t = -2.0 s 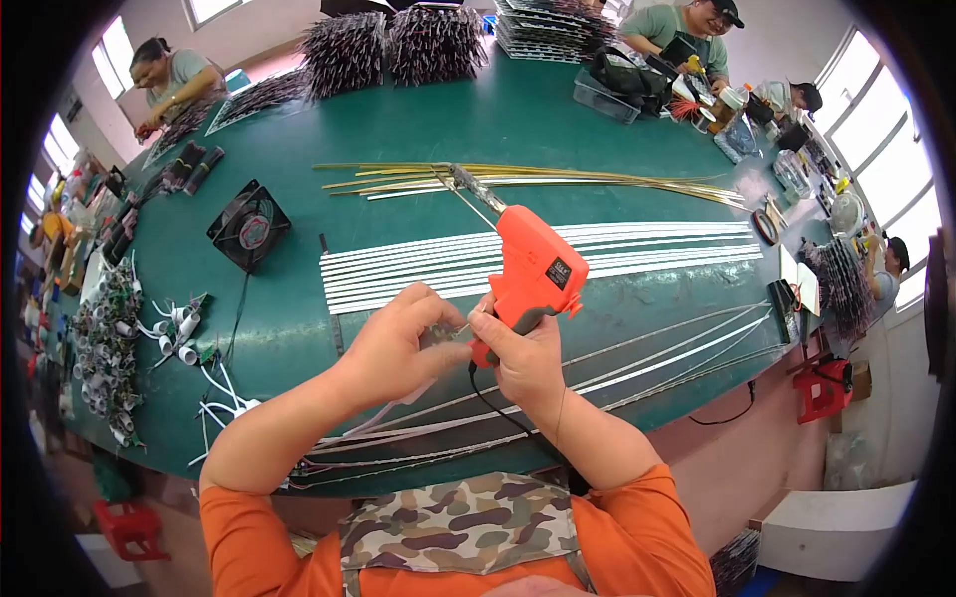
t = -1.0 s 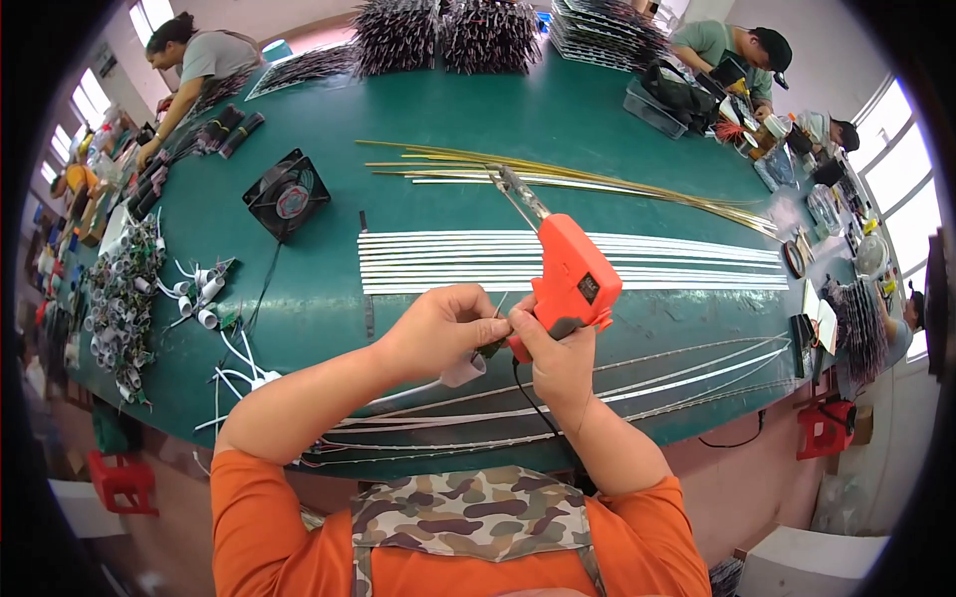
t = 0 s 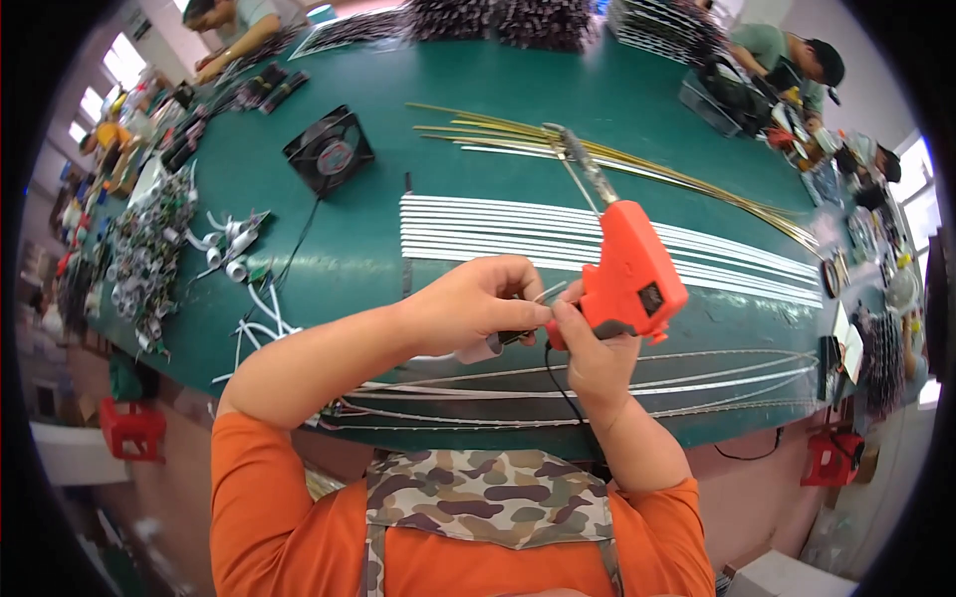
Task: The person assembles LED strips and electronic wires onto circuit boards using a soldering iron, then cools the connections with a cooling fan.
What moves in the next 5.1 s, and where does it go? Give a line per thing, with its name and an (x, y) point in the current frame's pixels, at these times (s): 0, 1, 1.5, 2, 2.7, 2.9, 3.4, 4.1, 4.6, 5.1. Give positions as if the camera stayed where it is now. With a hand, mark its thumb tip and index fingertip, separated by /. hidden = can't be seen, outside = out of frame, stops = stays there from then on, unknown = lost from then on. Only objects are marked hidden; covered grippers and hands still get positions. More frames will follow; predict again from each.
orange soldering gun: (633, 272) (574, 263) (513, 285) (500, 297) (519, 296) (517, 297) (516, 290) (508, 293) stops
circuit board with white socket and wires: (481, 349) (338, 240) stops
left hand: (547, 310)/(532, 309) (388, 265)/(398, 258) stops
right hand: (563, 304)/(574, 294) (541, 313)/(549, 267) (497, 329)/(496, 290) (489, 339)/(485, 308) (499, 341)/(500, 308) (500, 341)/(501, 305) (499, 335)/(503, 302) (490, 339)/(491, 305) (486, 336)/(485, 312) (491, 337)/(490, 304)

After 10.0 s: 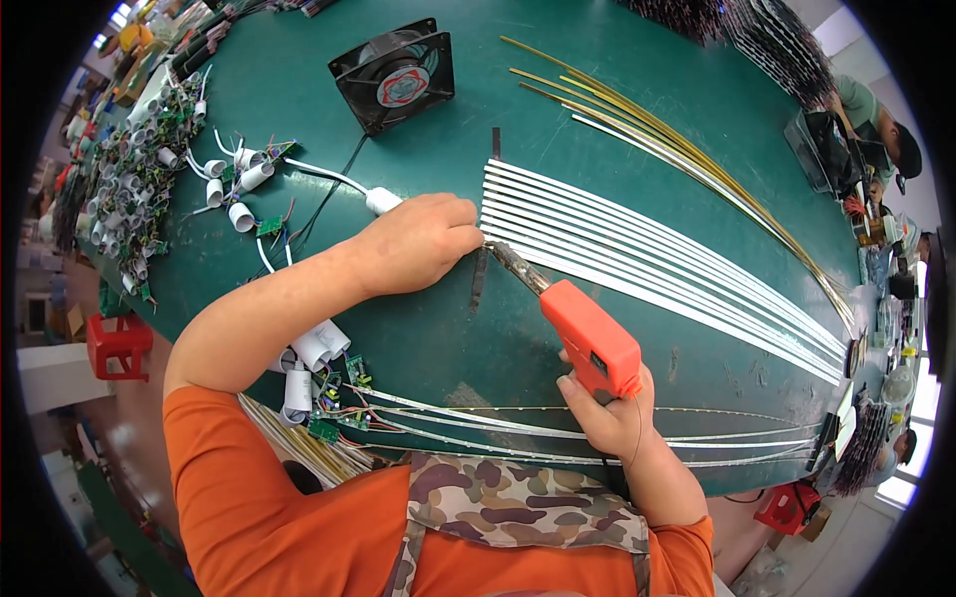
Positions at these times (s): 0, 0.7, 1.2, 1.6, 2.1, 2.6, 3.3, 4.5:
orange soldering gun: (590, 337) (641, 344) (710, 355) (715, 342) (702, 337) (722, 337) (813, 375) (794, 354)
circuit board with white socket and wires: (382, 201) (383, 199) (381, 201) (418, 232) (396, 226) (334, 334) (350, 318) (350, 318)
white LED strip: (672, 307) (672, 307) (672, 307) (680, 317) (775, 385) (745, 418) (683, 404) (702, 449)
left hand: (461, 249)/(468, 246) (462, 247)/(470, 242) (460, 244)/(471, 239) (421, 239)/(437, 211) (386, 254)/(393, 226) (344, 363)/(374, 313) (620, 453)/(663, 398) (286, 218)/(297, 192)
right hand: (566, 383)/(576, 334) (600, 393)/(615, 344) (661, 396)/(689, 342) (670, 384)/(697, 332) (662, 386)/(688, 334) (679, 388)/(702, 342) (785, 399)/(802, 355) (765, 380)/(780, 331)

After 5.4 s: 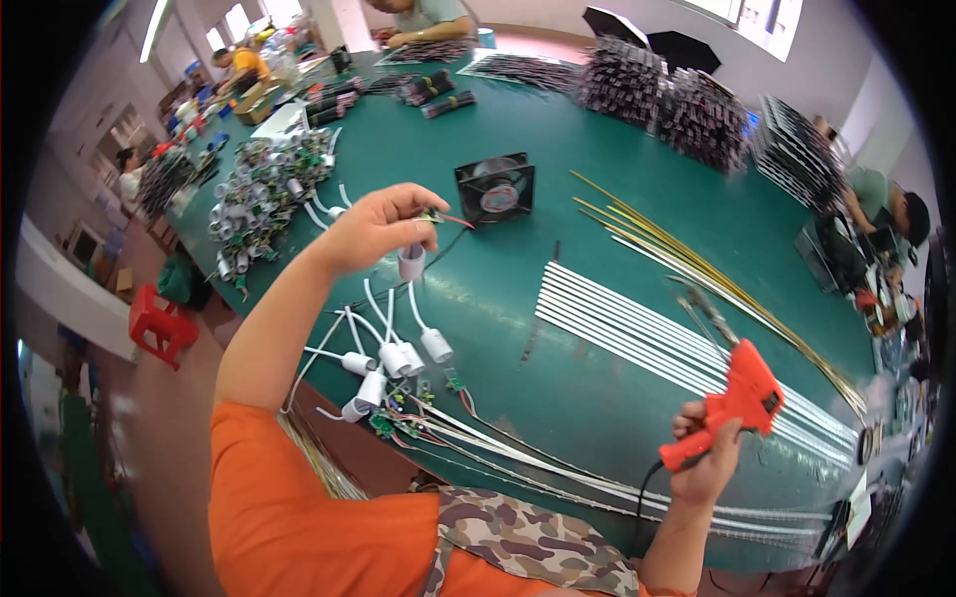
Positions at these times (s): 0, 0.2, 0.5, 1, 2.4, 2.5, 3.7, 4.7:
orange soldering gun: (745, 391) (705, 378) (719, 380) (731, 388) (761, 399) (760, 398) (743, 393) (652, 369)
circuit board with white socket and wires: (412, 257) (525, 345) (588, 413) (586, 408) (589, 405) (587, 403) (602, 360) (451, 278)
left hand: (431, 233)/(447, 212) (548, 317)/(571, 301) (628, 403)/(638, 390) (640, 383)/(636, 382) (625, 383)/(634, 370) (627, 380)/(635, 369) (637, 343)/(638, 346) (518, 312)/(518, 305)
right hand: (732, 416)/(718, 393) (655, 409)/(671, 384) (657, 403)/(672, 387) (669, 403)/(686, 378) (697, 400)/(702, 402) (696, 400)/(701, 401) (685, 403)/(692, 397) (614, 407)/(633, 368)

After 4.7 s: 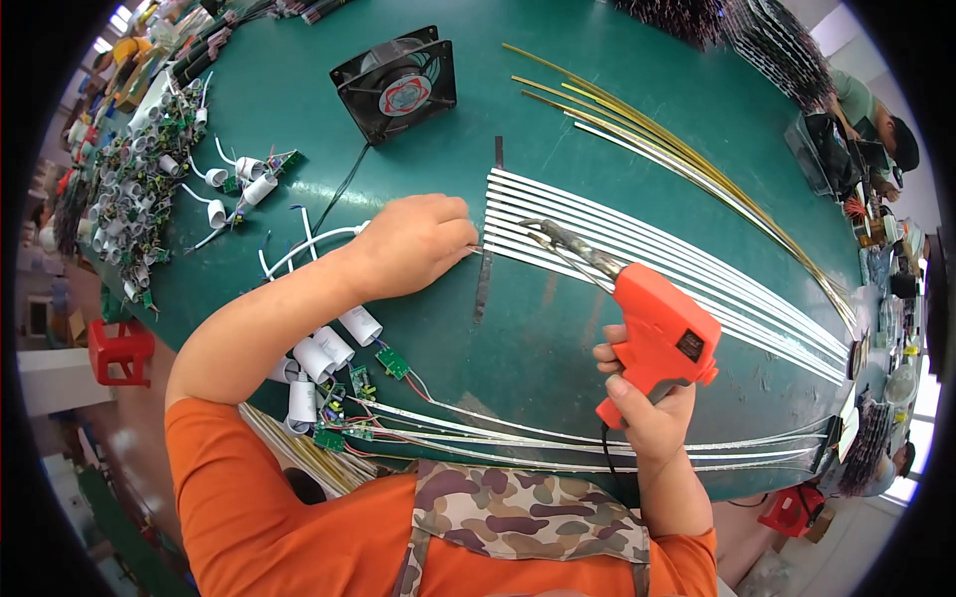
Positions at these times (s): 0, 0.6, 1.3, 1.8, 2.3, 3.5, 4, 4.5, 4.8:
orange soldering gun: (660, 325) (608, 332) (621, 333) (598, 334) (619, 331) (617, 331) (613, 329) (598, 331) (594, 332)
right hand: (616, 383)/(634, 320) (576, 385)/(582, 342) (583, 386)/(590, 349) (572, 383)/(575, 350) (587, 382)/(594, 344) (586, 385)/(594, 334) (582, 385)/(591, 333) (571, 382)/(578, 340) (570, 384)/(578, 341)

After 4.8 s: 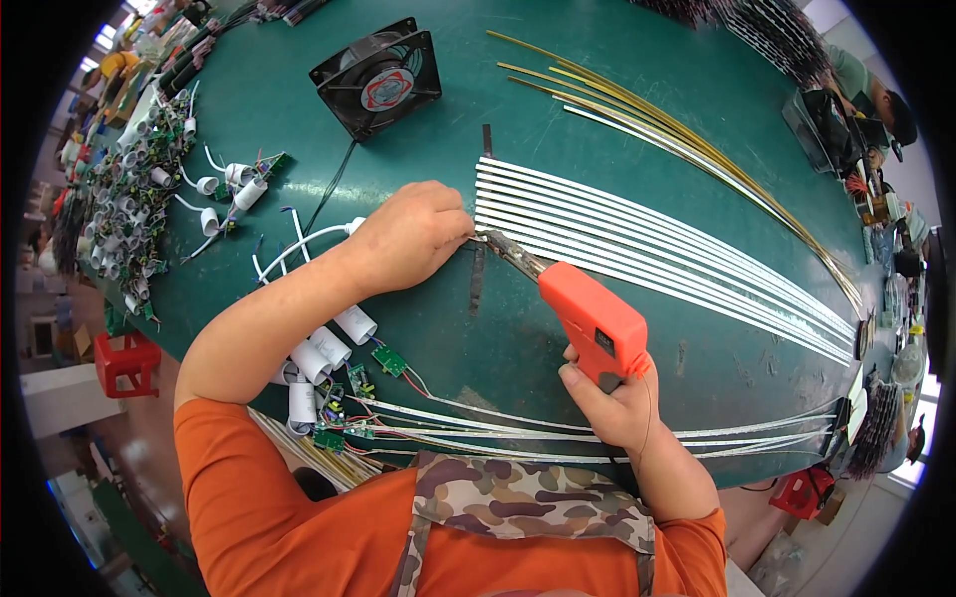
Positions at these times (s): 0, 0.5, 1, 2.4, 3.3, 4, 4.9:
orange soldering gun: (592, 319) (629, 314) (636, 318) (593, 322) (602, 321) (700, 334) (741, 343)
circuit board with white socket and wires: (354, 227) (357, 225) (355, 223) (356, 229) (356, 226) (357, 225) (416, 229)
white LED strip: (669, 293) (669, 293) (669, 293) (669, 293) (669, 293) (669, 293) (724, 329)
left hand: (464, 239)/(463, 232) (466, 235)/(462, 233) (463, 236)/(462, 231) (466, 240)/(464, 236) (456, 239)/(460, 239) (457, 236)/(463, 236) (407, 242)/(413, 215)
right hand: (569, 373)/(575, 329) (594, 368)/(601, 324) (600, 375)/(613, 318) (570, 376)/(577, 331) (576, 375)/(585, 329) (649, 387)/(671, 330) (688, 391)/(717, 332)

